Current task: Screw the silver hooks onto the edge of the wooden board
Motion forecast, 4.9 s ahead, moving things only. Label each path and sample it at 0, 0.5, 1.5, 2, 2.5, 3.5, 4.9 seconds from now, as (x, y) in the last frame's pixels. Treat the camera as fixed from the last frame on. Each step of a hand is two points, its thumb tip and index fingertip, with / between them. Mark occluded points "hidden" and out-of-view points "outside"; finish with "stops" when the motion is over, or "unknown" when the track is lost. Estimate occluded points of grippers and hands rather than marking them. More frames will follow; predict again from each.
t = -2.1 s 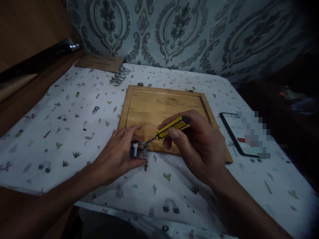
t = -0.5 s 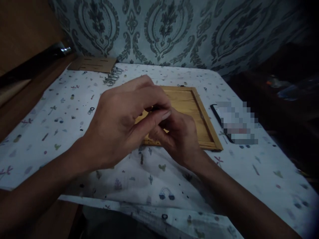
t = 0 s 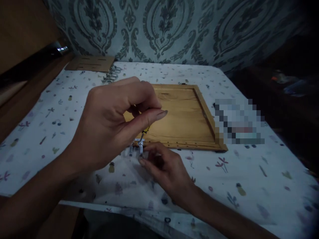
right hand: (141, 156)/(144, 152) (137, 151)/(141, 158) (139, 144)/(135, 153) (138, 151)/(137, 160) stops

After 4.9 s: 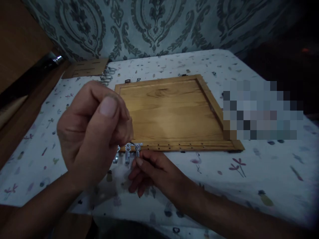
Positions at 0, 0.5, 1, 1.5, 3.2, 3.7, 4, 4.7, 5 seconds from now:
yellow and black screwdriver: (116, 135) hidden hidden hidden (127, 134) (130, 133) hidden hidden hidden
left hand: (119, 102)/(126, 118) (130, 112)/(133, 138) (134, 123)/(139, 144) (127, 133)/(142, 139) (117, 107)/(127, 119) (131, 109)/(138, 118) (147, 111)/(153, 130) (137, 120)/(145, 136) (125, 112)/(135, 129)

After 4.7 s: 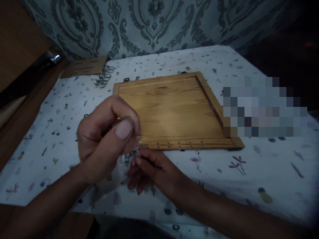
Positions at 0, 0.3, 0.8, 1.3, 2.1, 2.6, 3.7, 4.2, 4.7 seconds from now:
yellow and black screwdriver: hidden hidden hidden (114, 147) hidden hidden (124, 133) hidden hidden
left hand: (133, 119)/(141, 136) (120, 111)/(131, 128) (121, 119)/(131, 135) (133, 142)/(149, 157) (146, 126)/(153, 124) unknown

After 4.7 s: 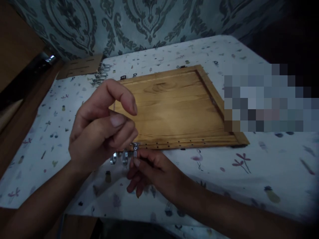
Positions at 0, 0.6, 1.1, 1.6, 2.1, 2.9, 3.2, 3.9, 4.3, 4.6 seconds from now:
yellow and black screwdriver: hidden (120, 138) (112, 132) (110, 138) (111, 136) (112, 137) (114, 139) (108, 138) (108, 135) (113, 130)
left hand: (130, 118)/(135, 115) (116, 96)/(125, 111) (151, 102)/(148, 122) (118, 97)/(121, 116) (117, 96)/(117, 111) (112, 92)/(117, 121) (117, 96)/(119, 124) (140, 112)/(134, 136) (144, 110)/(140, 140) (154, 107)/(143, 142)

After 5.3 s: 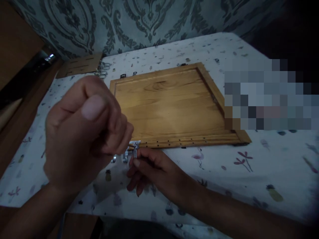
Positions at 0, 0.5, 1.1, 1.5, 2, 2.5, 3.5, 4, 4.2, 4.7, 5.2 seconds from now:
yellow and black screwdriver: (103, 134) (96, 140) (96, 141) (98, 142) (93, 140) (97, 141) (97, 147) (102, 143) (106, 136) (107, 137) (109, 139)

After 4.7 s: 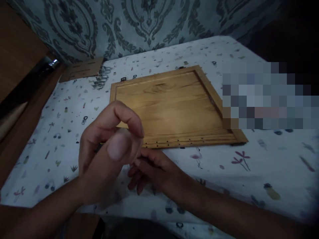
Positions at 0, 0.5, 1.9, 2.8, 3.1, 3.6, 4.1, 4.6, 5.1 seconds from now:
yellow and black screwdriver: (110, 137) (111, 138) (102, 140) (104, 138) (108, 139) (110, 144) (109, 143) (107, 143) (105, 142)
left hand: (139, 120)/(140, 137) (155, 124)/(151, 138) (105, 110)/(109, 123) (110, 105)/(115, 131) (112, 110)/(119, 132) (139, 126)/(139, 146) unknown
right hand: (127, 158)/(133, 166) (127, 158)/(131, 165) (128, 158)/(132, 165) (128, 159)/(132, 165) (128, 159)/(132, 165) (129, 158)/(132, 166) (129, 159)/(133, 167) (128, 158)/(133, 166) (137, 155)/(136, 157)

